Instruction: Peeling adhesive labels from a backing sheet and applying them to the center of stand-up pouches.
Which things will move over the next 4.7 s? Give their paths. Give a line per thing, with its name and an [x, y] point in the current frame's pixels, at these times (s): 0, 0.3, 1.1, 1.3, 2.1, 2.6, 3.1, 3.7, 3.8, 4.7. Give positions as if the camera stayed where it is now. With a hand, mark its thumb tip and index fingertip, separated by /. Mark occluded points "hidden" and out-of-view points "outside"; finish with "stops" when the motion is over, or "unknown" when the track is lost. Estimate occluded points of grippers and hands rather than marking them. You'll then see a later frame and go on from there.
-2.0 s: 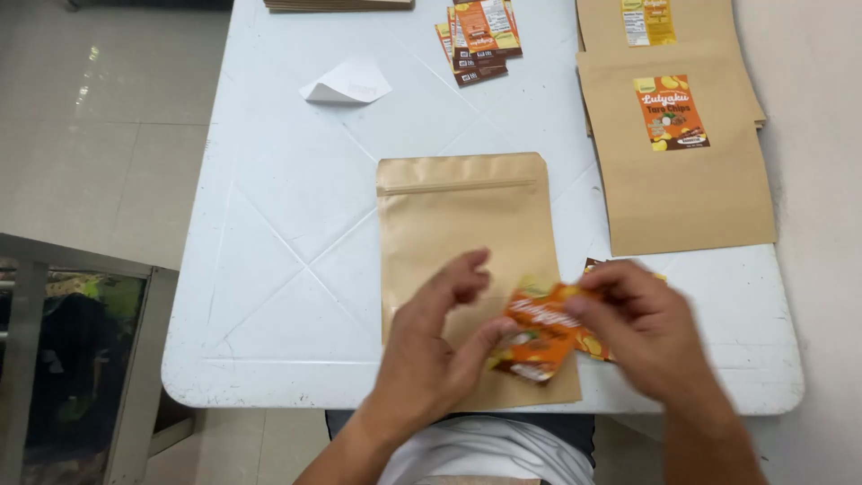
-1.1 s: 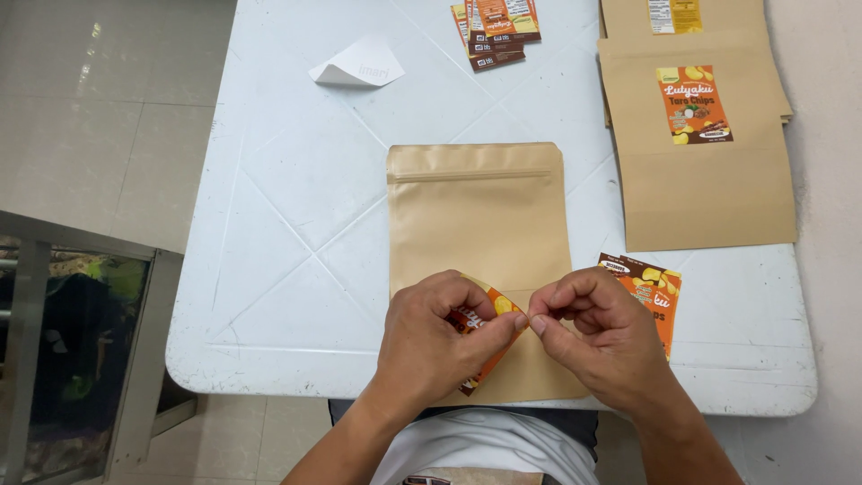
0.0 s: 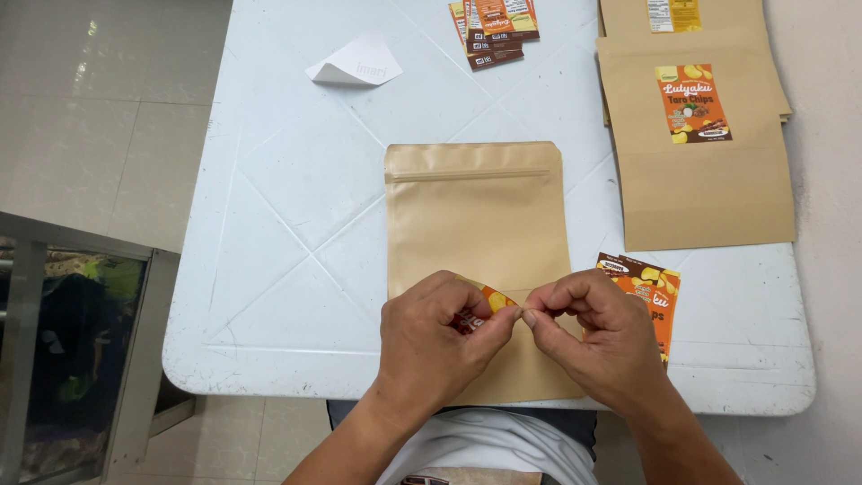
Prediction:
orange taro chips label: [480, 323] [480, 320] [477, 262] [477, 261] [483, 261] [481, 282] [484, 284] stops
left hand: [512, 306]/[480, 324] [512, 302]/[480, 322] [511, 308]/[511, 300] [487, 289]/[488, 271] [516, 290]/[498, 279] [527, 303]/[488, 300] [523, 302]/[490, 296] stops
right hand: [529, 317]/[551, 317] [529, 312]/[550, 313] [546, 300]/[581, 287] [566, 278]/[594, 268] [527, 280]/[548, 252] [543, 312]/[565, 292] [541, 311]/[563, 297] [537, 311]/[562, 296] [537, 309]/[563, 297] [533, 310]/[564, 290]

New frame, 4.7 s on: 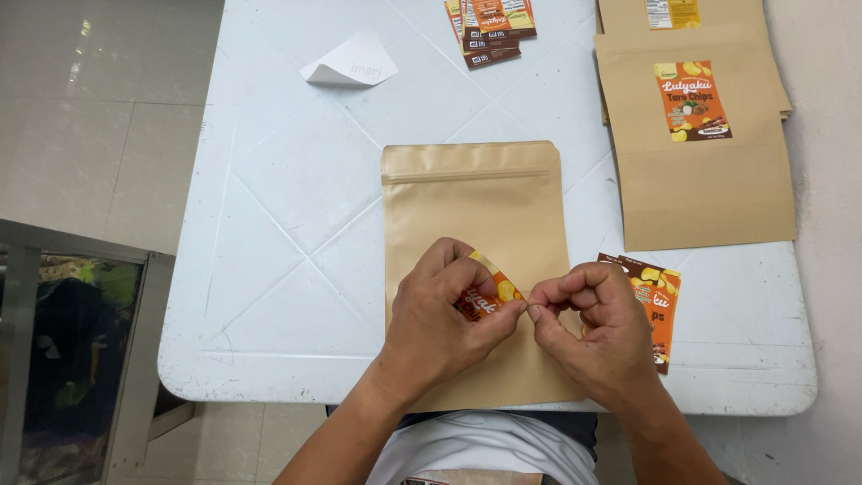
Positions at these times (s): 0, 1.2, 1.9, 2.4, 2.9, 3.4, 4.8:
orange taro chips label: [482, 292] [482, 280] [475, 280] [503, 289] [506, 285] [482, 238] [475, 235]
left hand: [518, 304]/[487, 296] [520, 308]/[519, 305] [513, 313]/[518, 313] [502, 319]/[502, 333] [508, 296]/[512, 286] [472, 231]/[479, 188] [481, 270]/[464, 216]
right hand: [533, 313]/[564, 292] [543, 304]/[581, 284] [531, 309]/[531, 316] [549, 294]/[573, 276] [504, 307]/[494, 305] [501, 248]/[496, 254] [492, 254]/[519, 255]

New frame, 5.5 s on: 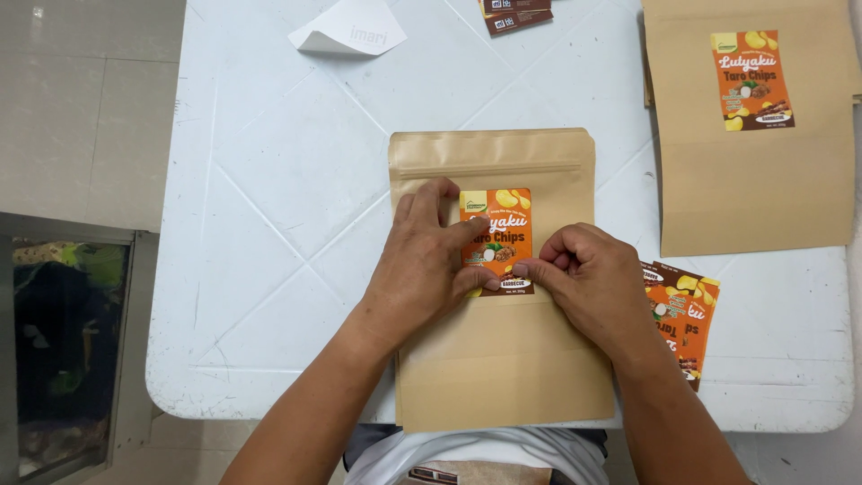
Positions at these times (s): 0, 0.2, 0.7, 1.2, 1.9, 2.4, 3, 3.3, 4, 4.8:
white label backing sheet: hidden hidden hidden hidden [488, 221] [349, 332] [556, 206] [510, 52] [403, 23] [403, 23]
left hand: [505, 286]/[487, 220] [504, 284]/[486, 221] [502, 285]/[487, 225] [500, 287]/[484, 227] [490, 236]/[444, 154] [322, 354]/[287, 320] [451, 268]/[439, 247] [455, 292]/[366, 218] [443, 287]/[391, 236] [443, 277]/[384, 204]
right hand: [516, 263]/[545, 265] [516, 263]/[544, 265] [498, 225]/[544, 221] [527, 177]/[558, 182] [510, 207]/[505, 205] [441, 296]/[457, 213] [574, 226]/[577, 215] [491, 73]/[499, 66] [575, 265]/[601, 242] [566, 234]/[592, 207]

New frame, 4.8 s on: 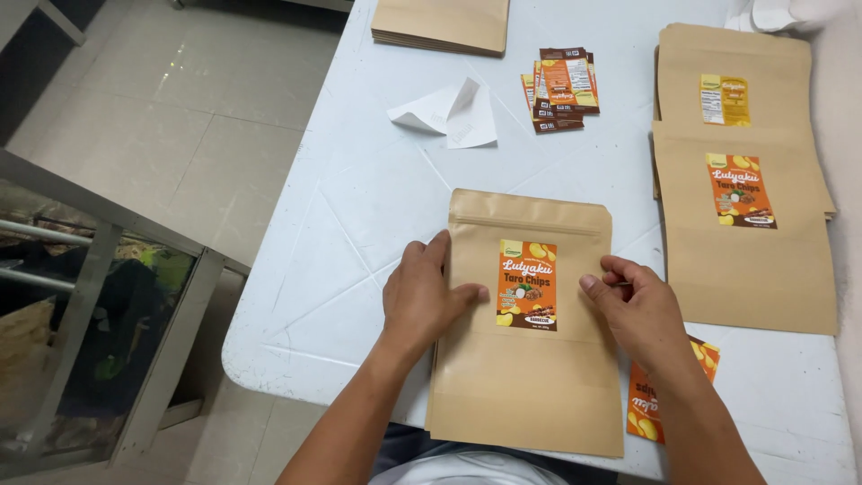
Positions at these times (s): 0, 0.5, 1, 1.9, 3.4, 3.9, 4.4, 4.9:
orange taro chips label: [527, 286] [537, 286] [538, 288] [531, 285] [752, 199] stops
kraft paper pouch: [527, 317] [533, 317] [535, 319] [529, 317] [746, 230] stops
orange taro chips label: [664, 388] [664, 388] [664, 388] [664, 388] [664, 388] [708, 361] [638, 318] [565, 337]
left hand: [485, 295]/[444, 236] [485, 260]/[458, 233] [460, 248]/[456, 238] [467, 255]/[445, 215] [467, 255]/[447, 231] [456, 240]/[439, 221] [615, 346]/[603, 342] [539, 349]/[552, 355]
right hand: [585, 281]/[607, 265] [595, 274]/[617, 258] [604, 270]/[627, 249] [608, 272]/[627, 248] [713, 350]/[733, 337] [729, 360]/[732, 361] [620, 364]/[623, 332] [562, 359]/[576, 331]

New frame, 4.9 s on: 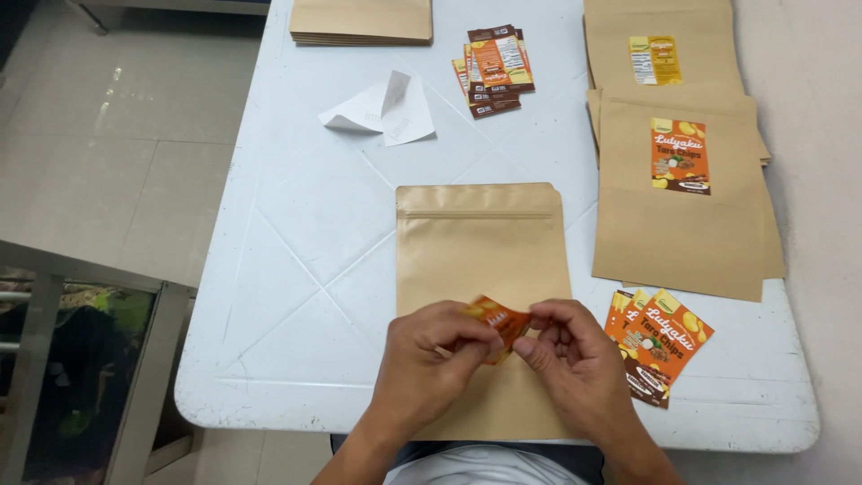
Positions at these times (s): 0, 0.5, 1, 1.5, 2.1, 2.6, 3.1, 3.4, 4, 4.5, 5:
orange taro chips label: [500, 327] [438, 325] [490, 322] [468, 350] [473, 359] [473, 355] [473, 356] [475, 356] [476, 352] [479, 334] [493, 291]
left hand: [488, 340]/[498, 345] [436, 324]/[426, 322] [482, 307]/[477, 296] [503, 327]/[479, 340] [509, 333]/[486, 349] [506, 330]/[488, 348] [512, 330]/[490, 349] [513, 333]/[492, 349] [507, 330]/[493, 343] [516, 328]/[498, 334] [520, 323]/[521, 318]
right hand: [519, 344]/[530, 313] [538, 318]/[557, 276] [512, 332]/[519, 318] [522, 335]/[527, 320] [524, 340]/[537, 327] [522, 339]/[533, 335] [529, 341]/[547, 328] [526, 341]/[545, 330] [525, 338]/[538, 329] [532, 336]/[552, 319] [539, 320]/[563, 307]

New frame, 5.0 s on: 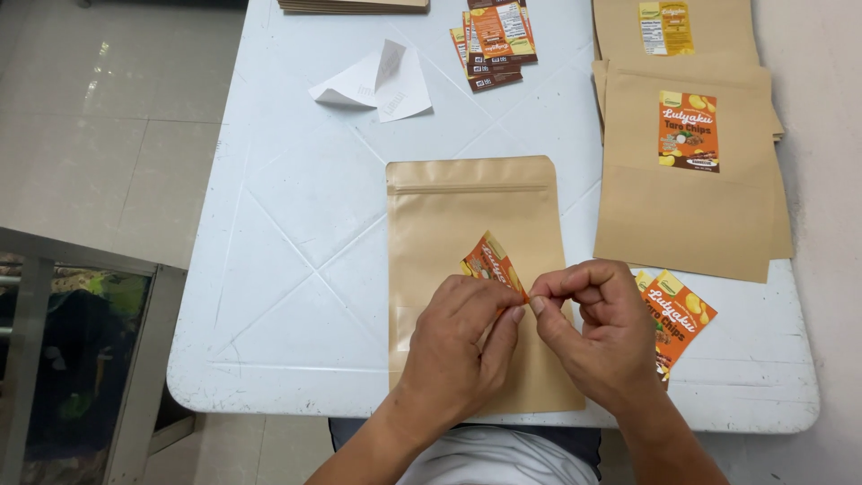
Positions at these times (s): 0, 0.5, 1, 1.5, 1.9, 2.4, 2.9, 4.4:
orange taro chips label: [490, 273] [489, 271] [486, 276] [484, 275] [481, 278] [483, 283] [473, 321] [476, 294]
left hand: [518, 307]/[520, 302] [509, 307]/[509, 304] [507, 312]/[507, 315] [511, 312]/[510, 317] [505, 307]/[505, 312] [508, 304]/[506, 292] [489, 298]/[480, 302] [513, 309]/[489, 318]
right hand: [538, 304]/[564, 290] [533, 308]/[548, 296] [529, 307]/[539, 299] [521, 307]/[531, 298] [529, 311]/[538, 299] [530, 305]/[547, 290] [538, 311]/[561, 287] [530, 316]/[546, 306]

